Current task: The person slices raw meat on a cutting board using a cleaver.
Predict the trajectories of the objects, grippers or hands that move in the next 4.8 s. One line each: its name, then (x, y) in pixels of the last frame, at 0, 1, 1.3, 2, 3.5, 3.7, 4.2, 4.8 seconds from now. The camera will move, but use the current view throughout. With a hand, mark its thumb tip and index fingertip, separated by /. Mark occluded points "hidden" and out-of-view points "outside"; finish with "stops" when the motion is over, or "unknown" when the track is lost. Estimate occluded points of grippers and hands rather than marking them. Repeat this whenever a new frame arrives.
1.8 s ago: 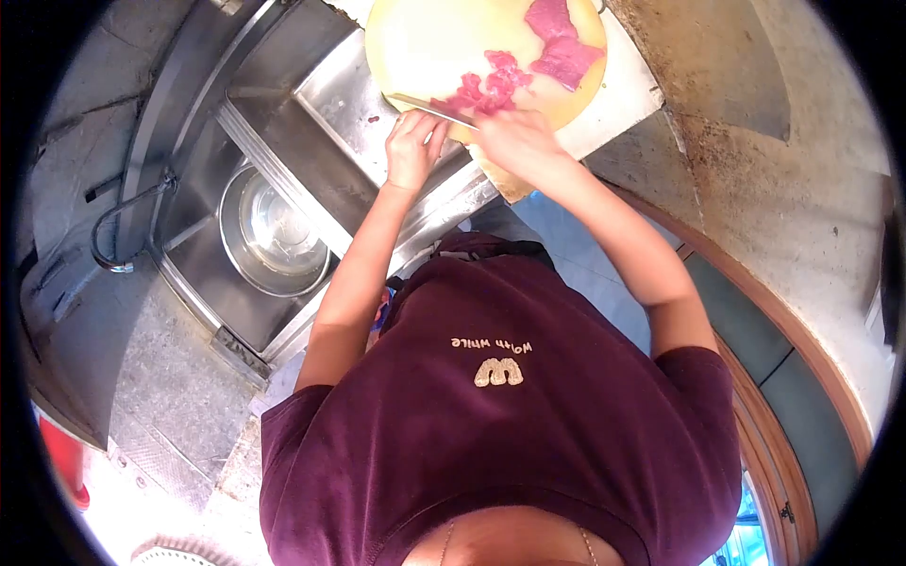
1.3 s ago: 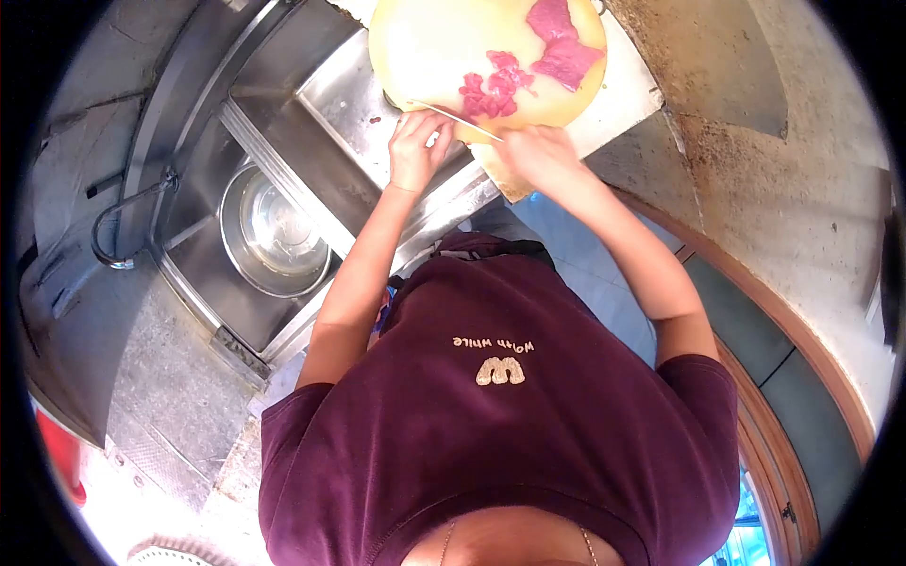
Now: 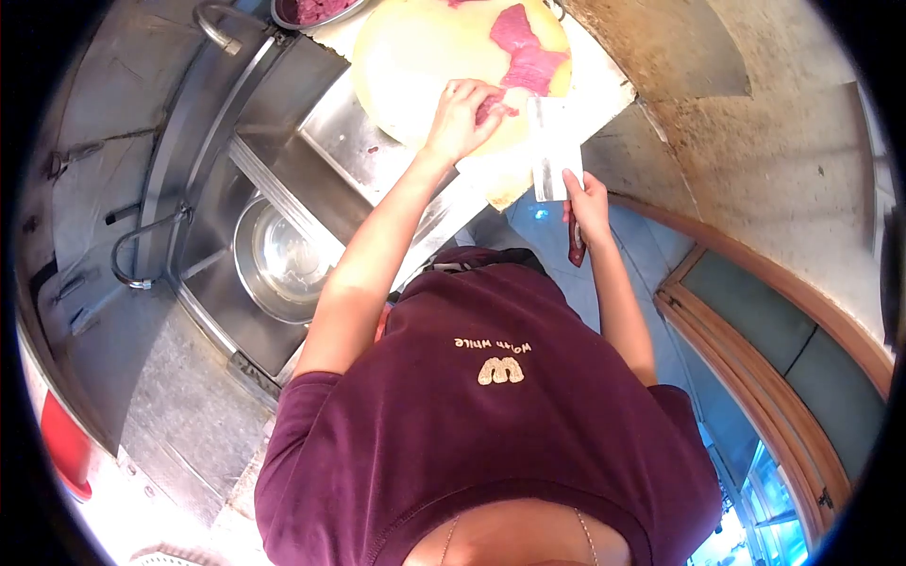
steel cleaver with red handle: (558, 158) (526, 122) (540, 137) (548, 134) (430, 77) (466, 79) (423, 82) (491, 112)
narrow strip of raw meat: (464, 1) (464, 1) (464, 1) (473, 36) (447, 107) (453, 107) stops
left hand: (498, 108)/(497, 93) outside outside (479, 25)/(474, 31) (456, 108)/(452, 99) stops
right hand: (565, 170)/(559, 183) (547, 154)/(554, 164) (557, 166)/(562, 176) (563, 161)/(565, 168) (467, 96)/(468, 94) (500, 98)/(499, 95) (469, 98)/(462, 95) (527, 134)/(531, 135)

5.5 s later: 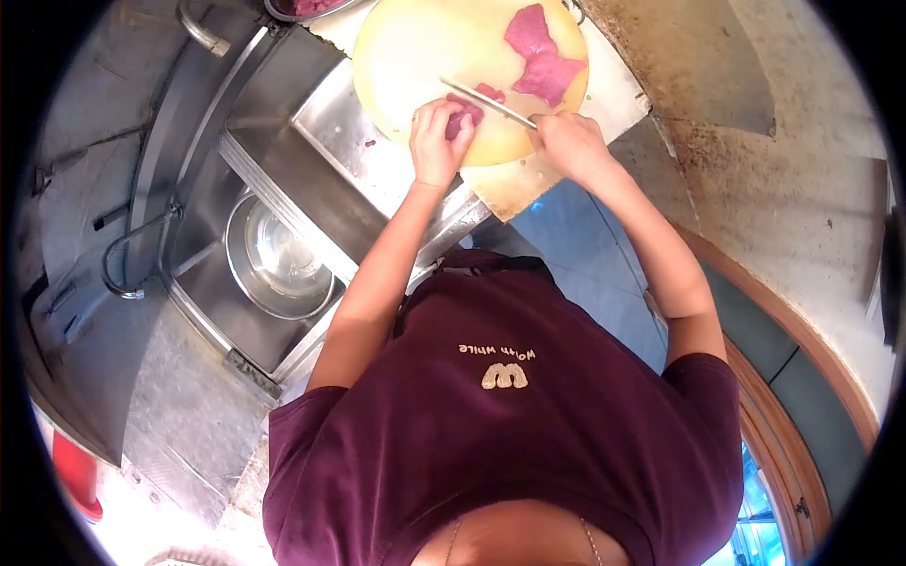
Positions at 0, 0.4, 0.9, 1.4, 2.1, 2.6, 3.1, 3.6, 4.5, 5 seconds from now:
steel cleaver with red handle: (500, 108) (438, 99) (509, 104) (439, 98) (431, 102) (493, 132) (491, 109) (435, 110) (450, 101) (438, 117)
narrow strip of raw meat: (462, 115) (454, 120) (463, 119) (457, 123) (452, 126) (455, 128) (458, 124) (450, 130) (456, 129) (449, 134)
left hand: (467, 117)/(460, 111) (464, 119)/(457, 114) (469, 118)/(465, 113) (468, 125)/(465, 117) (468, 130)/(464, 121) (465, 132)/(459, 122) (467, 130)/(462, 122) (464, 135)/(459, 124) (467, 133)/(463, 123) (458, 137)/(452, 126)
right hand: (545, 139)/(546, 140) (486, 115)/(483, 118) (545, 136)/(548, 136) (480, 119)/(479, 116) (479, 120)/(477, 121) (541, 155)/(540, 152) (530, 129)/(530, 127) (481, 123)/(482, 124) (484, 112)/(491, 111) (476, 135)/(481, 132)

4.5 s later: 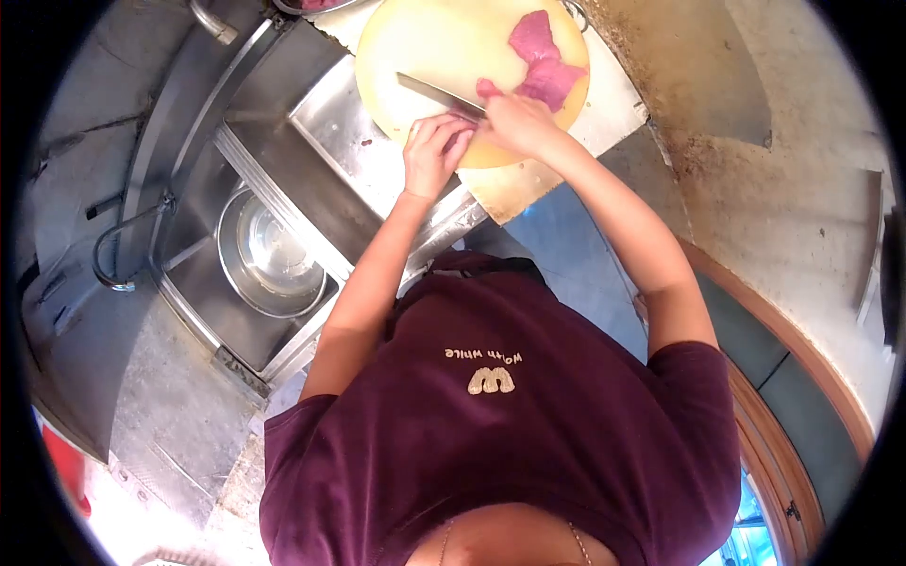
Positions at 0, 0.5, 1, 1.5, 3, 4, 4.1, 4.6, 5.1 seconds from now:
steel cleaver with red handle: (453, 102) (439, 117) (500, 146) (484, 142) (424, 124) (428, 137) (425, 127) (422, 128) (425, 141)
narrow strip of raw meat: (457, 130) (450, 135) (454, 134) (450, 137) (436, 136) (437, 142) (434, 137) hidden hidden
left hand: (468, 135)/(464, 124) (459, 138)/(454, 127) (457, 139)/(456, 131) (459, 144)/(456, 136) (449, 144)/(446, 136) (446, 154)/(441, 145) (444, 152)/(441, 143) (442, 156)/(440, 148) (442, 159)/(440, 153)
right hand: (486, 114)/(492, 114) (478, 137)/(482, 134) (542, 171)/(541, 168) (524, 156)/(529, 155) (469, 143)/(477, 139) (457, 153)/(473, 156) (448, 145)/(466, 147) (448, 142)/(464, 143) (454, 158)/(472, 158)

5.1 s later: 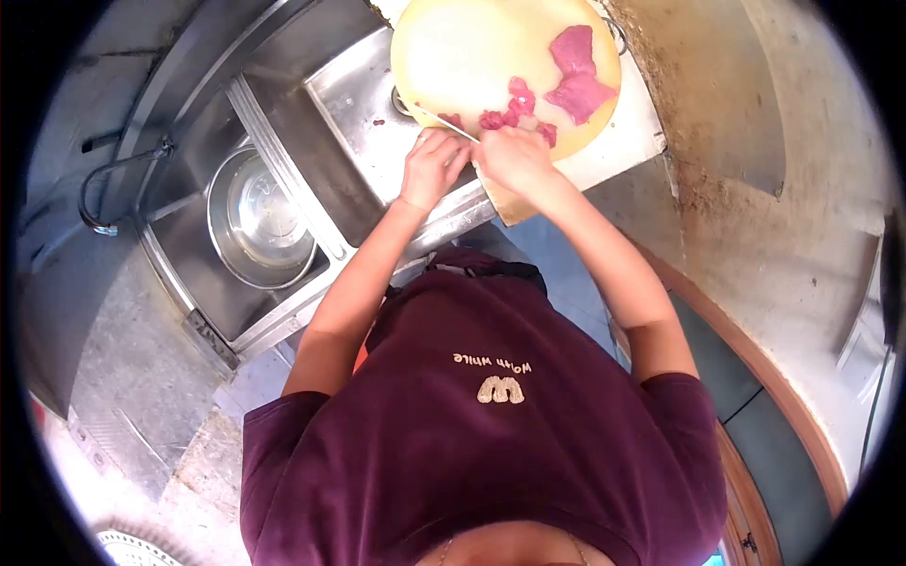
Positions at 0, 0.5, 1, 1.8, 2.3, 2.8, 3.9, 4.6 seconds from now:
steel cleaver with red handle: (453, 129) (475, 121) (528, 125) (487, 119) (596, 140) (531, 95) (531, 99) (514, 113)
handful of raw meat slices: (512, 115) (512, 115) (491, 118) (459, 83) hidden hidden hidden hidden
left hand: (466, 149)/(465, 143) (465, 145)/(465, 137) (479, 78)/(507, 85) (475, 68)/(467, 60) unknown
right hand: (480, 151)/(496, 154) (494, 137)/(508, 139) (533, 137)/(521, 152) (484, 156)/(491, 164) (594, 174)/(592, 180) (550, 128)/(555, 133) (528, 107)/(535, 105) (513, 133)/(522, 74)

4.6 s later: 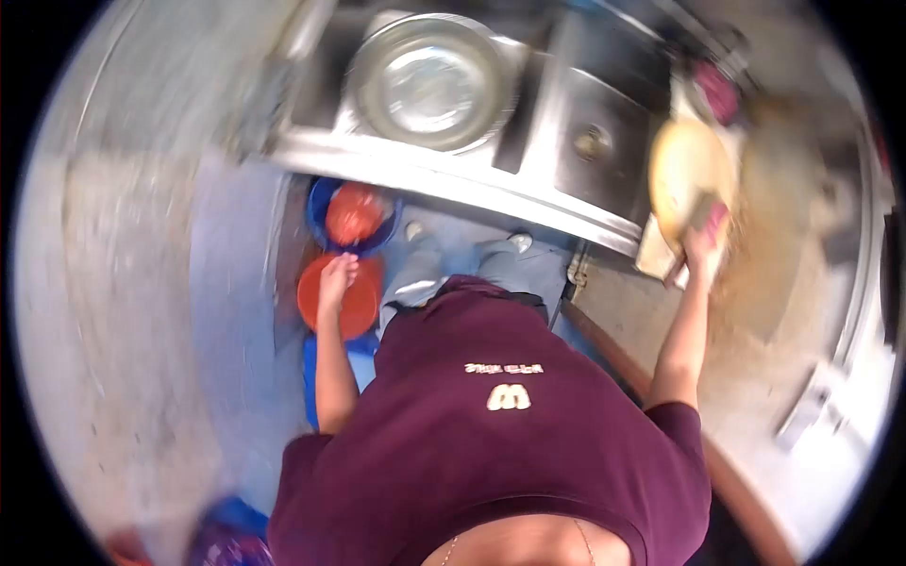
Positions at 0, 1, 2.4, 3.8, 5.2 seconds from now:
steel cleaver with red handle: (699, 216) (715, 301) (709, 237) (706, 244) (708, 233)
thick slab of raw meat: hidden (719, 212) (691, 206) (756, 207) (690, 195)
left hand: (345, 254)/(355, 259) (719, 222)/(712, 207) (690, 211)/(689, 195) (762, 201)/(757, 192) (692, 196)/(699, 177)
right hand: (691, 225)/(719, 206) (710, 309)/(699, 314) (707, 255)/(699, 261) (705, 262)/(695, 267) (706, 254)/(698, 260)

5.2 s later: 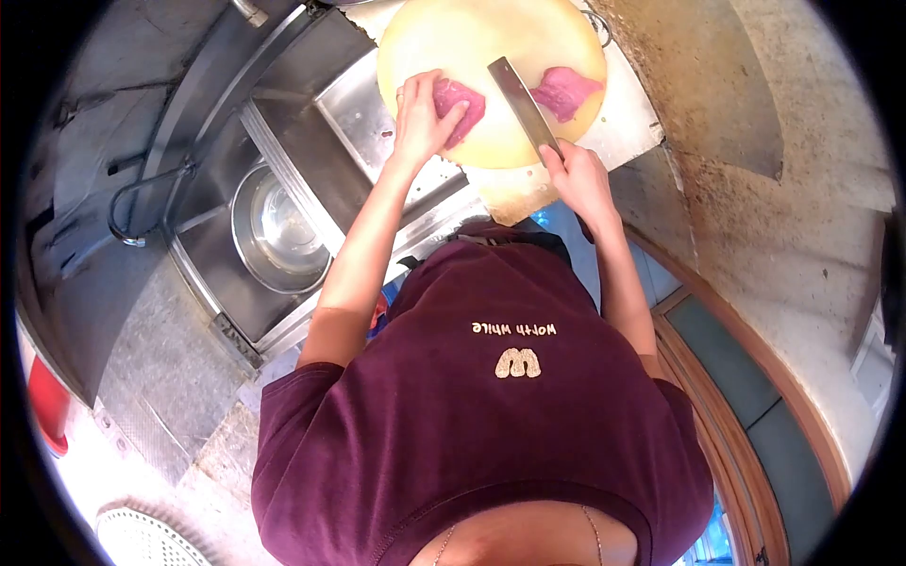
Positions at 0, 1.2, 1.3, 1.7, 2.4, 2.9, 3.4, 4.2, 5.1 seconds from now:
steel cleaver with red handle: (529, 117) (540, 121) (541, 121) (539, 119) (495, 120) (448, 103) (492, 110) (489, 130) (493, 132)
thick slab of raw meat: (457, 109) (463, 85) (466, 86) (452, 115) (452, 113) (452, 112) (450, 110) (450, 117) (446, 120)
left hand: (463, 104)/(446, 75) (435, 64)/(475, 52) (446, 66)/(477, 54) (464, 114)/(430, 98) (464, 122)/(461, 109) (459, 118)/(456, 105) (456, 115)/(454, 108) stops
right hand: (547, 149)/(554, 159) (554, 148)/(559, 156) (553, 148)/(559, 156) (552, 149)/(559, 159) (519, 142)/(528, 145) (487, 133)/(487, 131) (526, 143)/(530, 145) (526, 161)/(531, 159) (527, 158)/(529, 159)

